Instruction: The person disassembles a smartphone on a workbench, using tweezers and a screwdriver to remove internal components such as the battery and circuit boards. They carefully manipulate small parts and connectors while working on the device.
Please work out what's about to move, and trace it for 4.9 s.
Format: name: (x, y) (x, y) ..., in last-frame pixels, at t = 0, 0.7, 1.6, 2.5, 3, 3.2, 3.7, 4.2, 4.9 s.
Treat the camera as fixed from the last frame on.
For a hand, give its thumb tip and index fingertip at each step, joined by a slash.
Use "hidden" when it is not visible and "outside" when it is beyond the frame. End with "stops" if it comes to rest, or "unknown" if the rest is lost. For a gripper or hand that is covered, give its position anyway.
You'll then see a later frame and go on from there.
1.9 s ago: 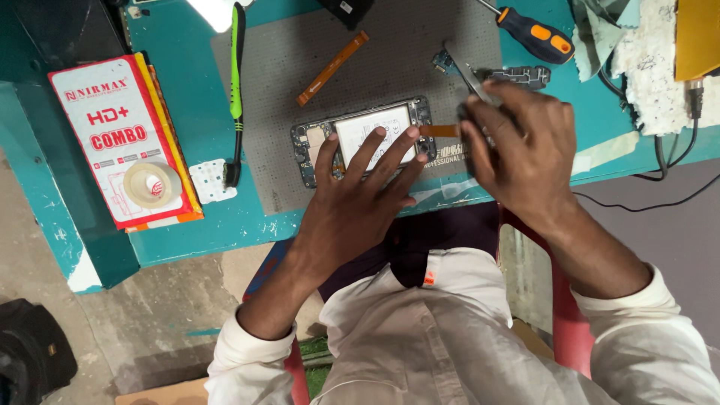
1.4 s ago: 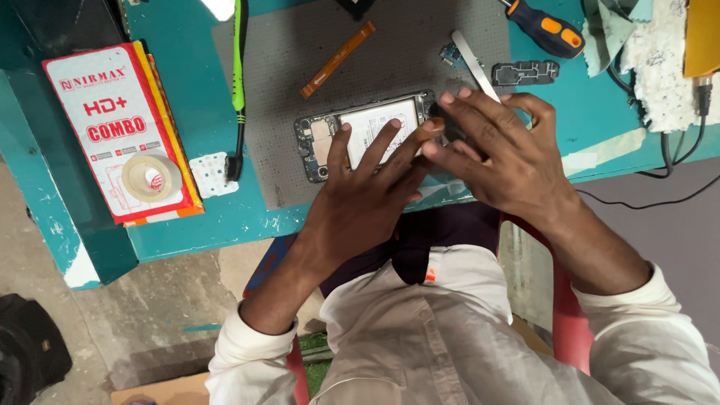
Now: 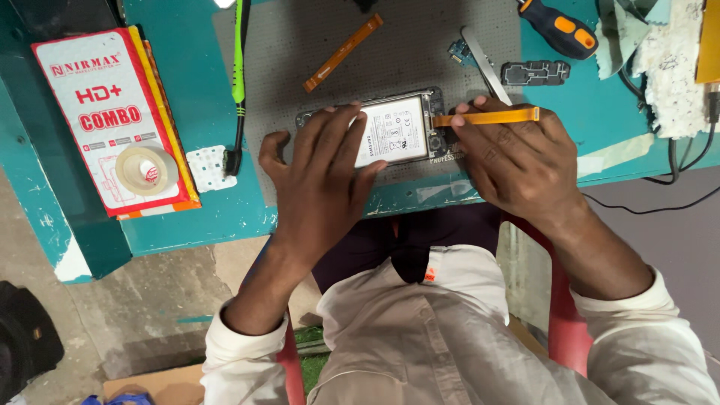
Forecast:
silver phone battery: (387, 132) (387, 132) (387, 129) (368, 145) (379, 150) (367, 147) outside outside outside
left hand: (381, 166)/(358, 123) (353, 171)/(324, 120) (359, 168)/(346, 159) (338, 166)/(326, 159) (355, 194)/(341, 174) (354, 177)/(339, 168) (448, 40)/(448, 7) (397, 14)/outside (349, 186)/(298, 112)
right hand: (467, 138)/(456, 119) (470, 140)/(458, 119) (466, 134)/(456, 115) (468, 135)/(457, 114) (467, 136)/(458, 113) (468, 136)/(457, 112) (466, 136)/(459, 109) (469, 137)/(459, 110) (479, 128)/(460, 109)

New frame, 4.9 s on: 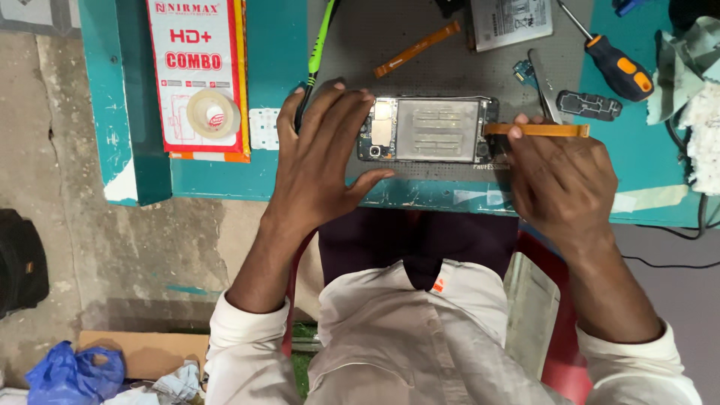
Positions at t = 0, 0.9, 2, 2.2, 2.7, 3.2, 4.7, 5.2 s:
opened smartphone chassis: (429, 129) (429, 129) (429, 129) (429, 129) (436, 127) (443, 135) (418, 142) (424, 143)
orange ribbon cable with printed text: (537, 129) (442, 130) (442, 130) (442, 130) (450, 125) (475, 124) (431, 161) (435, 158)
left hand: (391, 181)/(366, 102) (379, 171)/(371, 101) (385, 171)/(379, 113) (385, 172)/(378, 108) (391, 175)/(386, 115) (407, 195)/(376, 78) (362, 129)/(438, 100) (381, 161)/(436, 98)
right hand: (522, 150)/(512, 127) (526, 150)/(511, 136) (521, 148)/(509, 132) (503, 151)/(504, 137) (490, 153)/(494, 139) (519, 163)/(515, 154) (449, 185)/(452, 169) (451, 174)/(454, 162)

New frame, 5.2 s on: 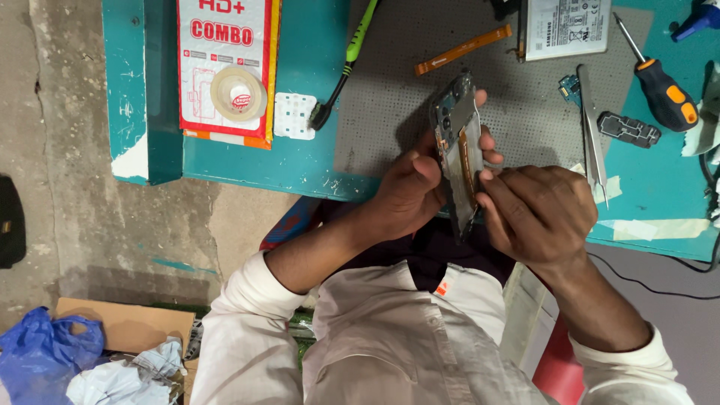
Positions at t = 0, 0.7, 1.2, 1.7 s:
opened smartphone chassis: (457, 152) (457, 156) (463, 155) (469, 159)
left hand: (414, 168)/(472, 106) (419, 179)/(468, 106) (420, 147)/(485, 134) (417, 136)/(496, 142)

